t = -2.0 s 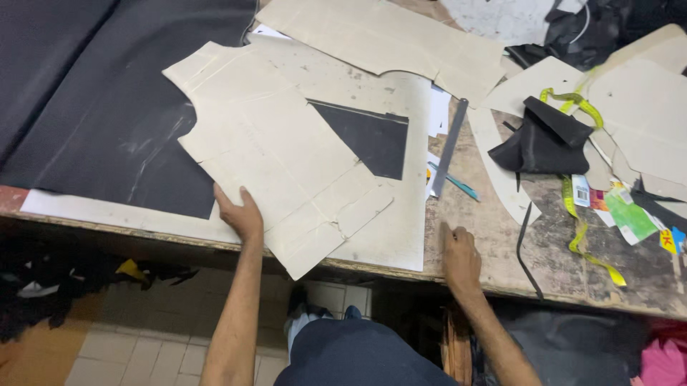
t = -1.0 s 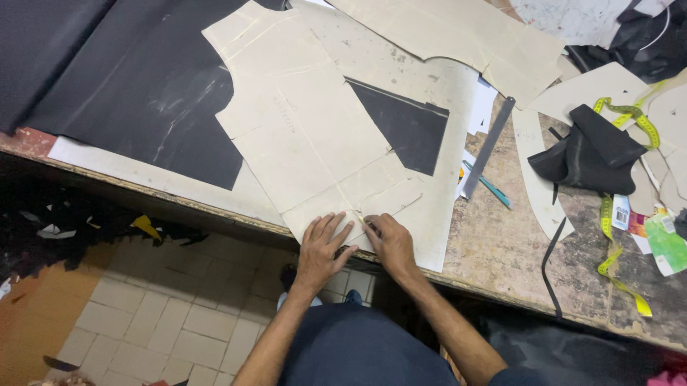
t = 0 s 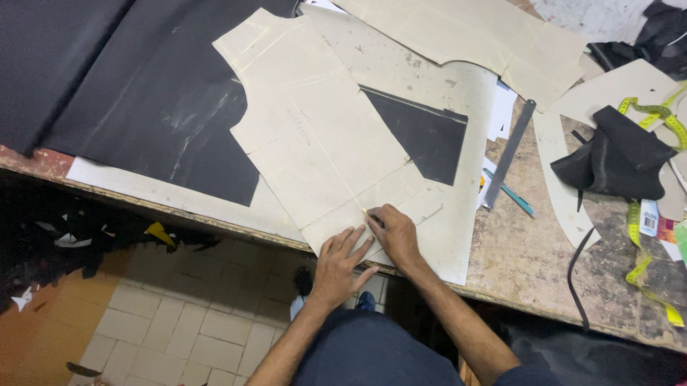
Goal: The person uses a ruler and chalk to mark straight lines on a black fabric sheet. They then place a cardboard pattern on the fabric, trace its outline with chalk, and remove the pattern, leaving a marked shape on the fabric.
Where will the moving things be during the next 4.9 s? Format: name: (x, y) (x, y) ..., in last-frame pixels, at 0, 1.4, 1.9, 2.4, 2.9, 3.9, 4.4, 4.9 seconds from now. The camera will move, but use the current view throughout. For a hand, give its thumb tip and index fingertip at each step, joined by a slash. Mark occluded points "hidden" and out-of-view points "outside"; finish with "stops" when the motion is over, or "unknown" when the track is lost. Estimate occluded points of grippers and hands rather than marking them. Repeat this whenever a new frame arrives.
cardboard bodice pattern with green printed back: (324, 139) (309, 145) (310, 144) (298, 145) (319, 136) (307, 110) stops
small yellow tailor's chalk: (366, 212) (279, 112) (266, 88) (355, 199) (301, 140) (304, 78) (327, 72) (345, 39)
left hand: (379, 270)/(371, 239) (323, 279)/(351, 253) (323, 274)/(345, 250) (276, 107)/(286, 94) (317, 81)/(327, 54) (312, 66)/(323, 43) (312, 67)/(324, 41) (312, 66)/(326, 35)
right hand: (369, 220)/(372, 213) (280, 117)/(284, 113) (269, 94)/(272, 87) (355, 202)/(358, 197) (297, 146)/(305, 143) (299, 79)/(302, 83) (323, 74)/(326, 79) (341, 42)/(346, 43)

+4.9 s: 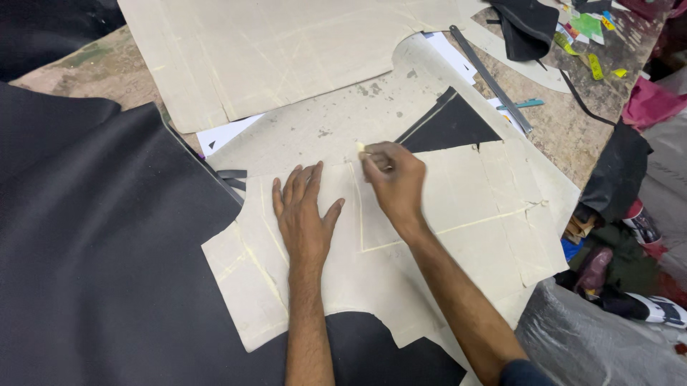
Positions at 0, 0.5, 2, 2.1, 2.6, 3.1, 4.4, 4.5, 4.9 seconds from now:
cardboard bodice pattern with green printed back: (392, 238) (388, 234) (438, 227) (431, 227) (435, 229) (442, 194) (462, 179) stops
small yellow tailor's chalk: (361, 147) (409, 355) (533, 125) (539, 123) (510, 160) (518, 140) (451, 210) (445, 209) (439, 207)
left hand: (344, 203)/(320, 163) (338, 195)/(320, 167) (407, 305)/(374, 321) (401, 312)/(368, 328) (407, 314)/(380, 321) (475, 272)/(439, 281) (484, 246)/(446, 234) stops
right hand: (364, 154)/(366, 149) (414, 341)/(417, 339) (536, 125)/(532, 117) (542, 125)/(539, 117) (516, 166)/(507, 155) (524, 148)/(514, 134) (455, 217)/(450, 209) (451, 214)/(444, 208) (441, 209)/(435, 203)

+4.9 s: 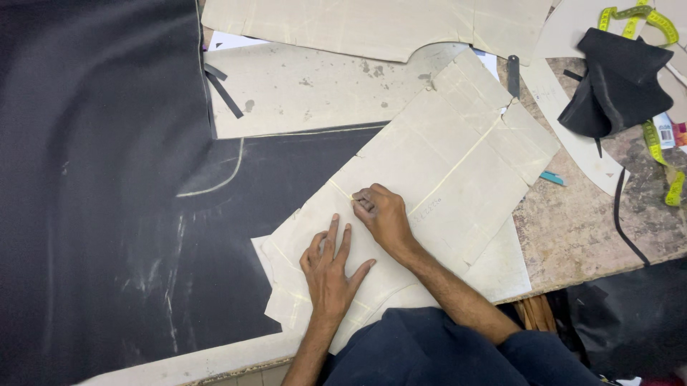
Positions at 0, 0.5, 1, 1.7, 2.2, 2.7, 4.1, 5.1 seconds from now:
cardboard bodice pattern with green printed back: (408, 200) (409, 200) (407, 201) (409, 207) (413, 211) (407, 216) (342, 238) (299, 232)
small yellow tailor's chalk: (353, 200) (353, 196) (344, 188) (420, 182) (569, 215) stops
left hand: (374, 265)/(348, 229) (373, 266)/(349, 229) (374, 266)/(350, 230) (373, 266)/(348, 229) (366, 265)/(347, 231) (331, 239)/(302, 211) (225, 325)/(233, 324) (209, 319)/(220, 304)
right hand: (355, 205)/(355, 197) (356, 204)/(356, 195) (350, 197)/(348, 189) (435, 198)/(432, 185) (379, 228)/(358, 224) (447, 219)/(443, 211) (546, 241)/(508, 211) (463, 259)/(492, 242)

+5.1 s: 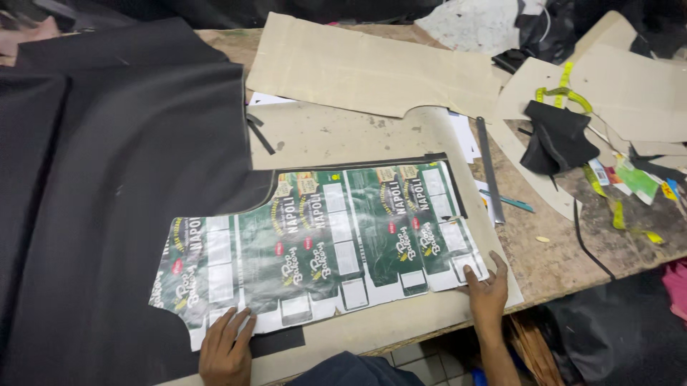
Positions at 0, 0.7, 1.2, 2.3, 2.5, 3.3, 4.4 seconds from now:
right hand: (467, 268)/(488, 253) (474, 266)/(483, 254) (473, 266)/(484, 254) (461, 265)/(476, 252) (460, 264)/(474, 250) (455, 264)/(471, 251) (449, 271)/(467, 251)

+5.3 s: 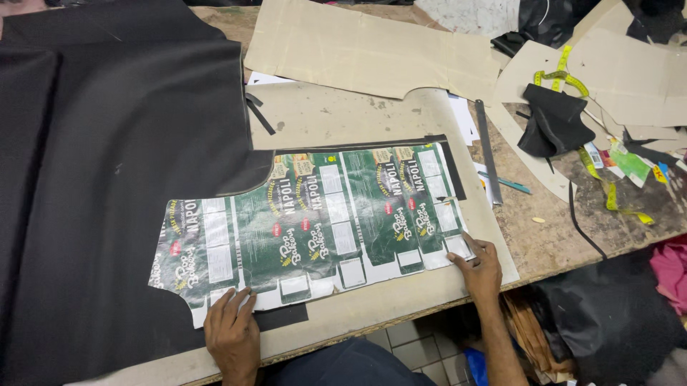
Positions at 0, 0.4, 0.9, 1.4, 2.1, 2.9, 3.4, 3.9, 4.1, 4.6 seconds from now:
cardboard bodice pattern with green printed back: (318, 231) (323, 229) (344, 232) (297, 208) (215, 215) (213, 220) (278, 217) (304, 225) (306, 224) (354, 234)
left hand: (247, 312)/(254, 296) (260, 301)/(265, 285) (302, 221)/(300, 198) (295, 240)/(291, 221) (236, 313)/(232, 300) (236, 297)/(232, 284) (267, 265)/(264, 253) (267, 253)/(265, 237) (291, 248)/(281, 222) (330, 239)/(318, 200)
right hand: (449, 257)/(465, 234) (449, 258)/(463, 236) (445, 256)/(447, 248) (310, 294)/(305, 290) (167, 285)/(152, 251) (172, 286)/(157, 254) (279, 290)/(281, 248) (325, 303)/(327, 276) (362, 293)/(363, 267) (440, 276)/(438, 270)

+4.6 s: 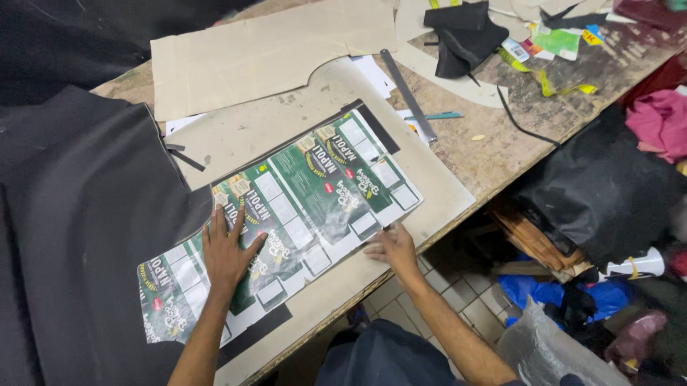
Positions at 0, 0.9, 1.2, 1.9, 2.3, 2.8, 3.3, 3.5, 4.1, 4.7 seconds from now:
cardboard bodice pattern with green printed back: (284, 223) (268, 223) (265, 224) (260, 219) (262, 224) (260, 228) (251, 231) (258, 233) (243, 229) (244, 236)
left hand: (264, 236)/(239, 206) (246, 229)/(211, 208) (245, 227)/(210, 204) (245, 227)/(212, 203) (242, 230)/(209, 207) (239, 232)/(204, 209) (238, 233)/(203, 211) (237, 236)/(202, 214) (146, 295)/(123, 281) (145, 299)/(122, 285)
right hand: (379, 229)/(380, 224) (397, 202)/(413, 184) (411, 190)/(419, 190) (333, 176)/(344, 141) (321, 157)/(343, 123) (319, 149)/(341, 118) (258, 176)/(270, 136) (251, 190)/(260, 152) (179, 246)/(170, 204) (149, 297)/(139, 255)

